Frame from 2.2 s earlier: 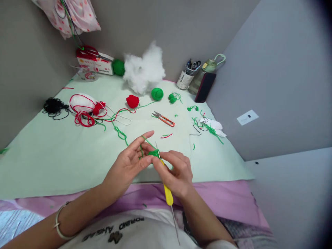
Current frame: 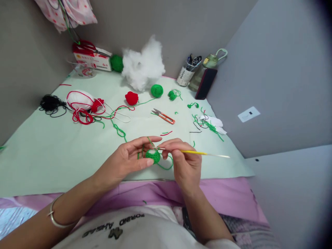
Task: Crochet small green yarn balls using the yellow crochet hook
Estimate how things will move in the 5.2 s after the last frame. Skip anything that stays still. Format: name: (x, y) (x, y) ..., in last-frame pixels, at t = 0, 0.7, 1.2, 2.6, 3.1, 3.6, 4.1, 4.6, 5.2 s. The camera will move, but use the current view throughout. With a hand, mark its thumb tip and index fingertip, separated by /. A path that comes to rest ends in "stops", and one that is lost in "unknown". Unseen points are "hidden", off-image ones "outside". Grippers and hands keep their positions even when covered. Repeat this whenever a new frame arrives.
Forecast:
yellow crochet hook: (192, 153) (183, 140) (189, 139) (190, 171) (166, 186) (194, 165) (188, 146) (187, 145) (185, 140)
small green crocheted ball: (153, 156) (153, 156) (152, 157) (149, 151) (153, 150) (149, 154) (145, 153) (147, 156) (148, 155)
left hand: (156, 158)/(161, 139) (154, 159)/(162, 141) (153, 158)/(159, 138) (150, 152)/(154, 134) (155, 150)/(156, 133) (153, 154)/(158, 135) (144, 159)/(158, 146) (146, 151)/(157, 141) (153, 156)/(160, 142)
right hand: (172, 150)/(165, 149) (172, 138)/(165, 143) (176, 142)/(168, 148) (162, 159)/(154, 157) (157, 158)/(145, 155) (171, 158)/(164, 154) (172, 146)/(166, 150) (173, 144)/(167, 148) (172, 141)/(167, 146)

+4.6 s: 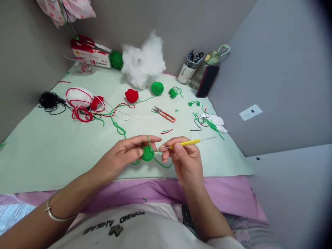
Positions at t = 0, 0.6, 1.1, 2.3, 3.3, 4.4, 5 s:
yellow crochet hook: (188, 142) (186, 138) (190, 141) (192, 147) (175, 184) (188, 143) (188, 155)
left hand: (146, 149)/(157, 139) (154, 153)/(160, 140) (157, 153)/(158, 136) (156, 154)/(156, 132) (156, 148)/(159, 135) (149, 151)/(162, 139) (161, 159)/(162, 137)
right hand: (174, 142)/(167, 145) (173, 138)/(168, 143) (175, 139)/(169, 143) (171, 147)/(163, 149) (156, 159)/(151, 156) (175, 141)/(169, 146) (166, 151)/(161, 150)

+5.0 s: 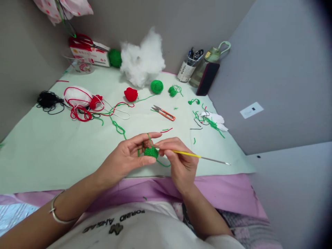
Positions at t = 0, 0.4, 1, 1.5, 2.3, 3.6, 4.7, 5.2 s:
yellow crochet hook: (187, 154) (187, 142) (187, 153) (167, 184) (195, 150) (187, 140) (190, 176) (197, 151)
left hand: (160, 159)/(161, 136) (156, 158)/(159, 135) (152, 155)/(159, 138) (152, 143)/(157, 132) (152, 151)/(160, 132) (155, 158)/(162, 136) (157, 149)/(163, 134) (153, 148)/(163, 134)
right hand: (165, 150)/(160, 149) (171, 142)/(164, 145) (165, 152)/(156, 152) (157, 159)/(146, 157) (175, 148)/(169, 148) (171, 142)/(163, 146) (168, 160)/(163, 155) (176, 149)/(170, 148)

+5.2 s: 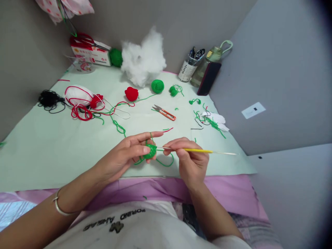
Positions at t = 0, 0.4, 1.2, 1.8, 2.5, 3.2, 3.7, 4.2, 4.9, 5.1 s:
yellow crochet hook: (197, 151) (187, 141) (190, 151) (188, 144) (190, 155) (195, 170) (196, 148) (190, 140) (190, 144) (193, 151)
left hand: (153, 148)/(164, 134) (155, 149)/(162, 132) (159, 156)/(164, 135) (161, 156)/(164, 134) (158, 156)/(161, 139) (161, 151)/(164, 134) (153, 149)/(164, 140) (158, 152)/(164, 134) (155, 148)/(165, 137) (159, 151)/(163, 132)
right hand: (176, 149)/(171, 148) (177, 138)/(172, 142) (170, 149)/(164, 149) (173, 145)/(165, 146) (168, 155)/(159, 156) (172, 156)/(166, 153) (179, 149)/(172, 148) (179, 138)/(174, 142) (179, 144)/(173, 147) (173, 147)/(167, 145)

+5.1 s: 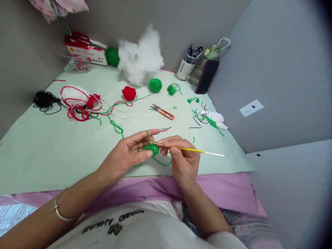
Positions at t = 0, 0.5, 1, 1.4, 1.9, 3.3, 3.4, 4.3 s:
yellow crochet hook: (190, 150) (183, 145) (183, 141) (185, 139) (188, 142) (171, 187) (177, 186) (192, 154)
left hand: (156, 151)/(160, 132) (157, 157)/(158, 135) (156, 157)/(158, 133) (158, 155)/(160, 140) (157, 155)/(159, 135) (156, 149)/(157, 132) (156, 149)/(158, 130) (155, 153)/(150, 124)
right hand: (170, 147)/(164, 145) (162, 147)/(156, 145) (165, 143)/(159, 143) (170, 144)/(163, 146) (170, 144)/(162, 146) (159, 158)/(150, 155) (162, 159)/(154, 155) (175, 151)/(169, 150)

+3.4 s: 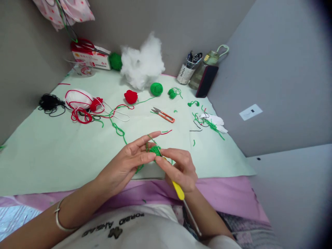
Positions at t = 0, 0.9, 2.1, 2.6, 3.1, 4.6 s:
yellow crochet hook: (177, 188) (192, 157) (193, 153) (192, 153) (194, 153) (192, 148)
small green crocheted ball: (155, 153) (151, 152) (147, 158) (148, 159) (154, 158) (153, 155)
left hand: (158, 152)/(159, 133) (156, 156)/(152, 127) (150, 148)/(164, 146) (152, 146)/(166, 149) (156, 149)/(165, 143) (160, 159)/(154, 130)
right hand: (163, 162)/(156, 158) (176, 154)/(170, 153) (178, 153)/(173, 153) (177, 154)/(172, 154) (181, 154)/(176, 154) (178, 148)/(169, 150)

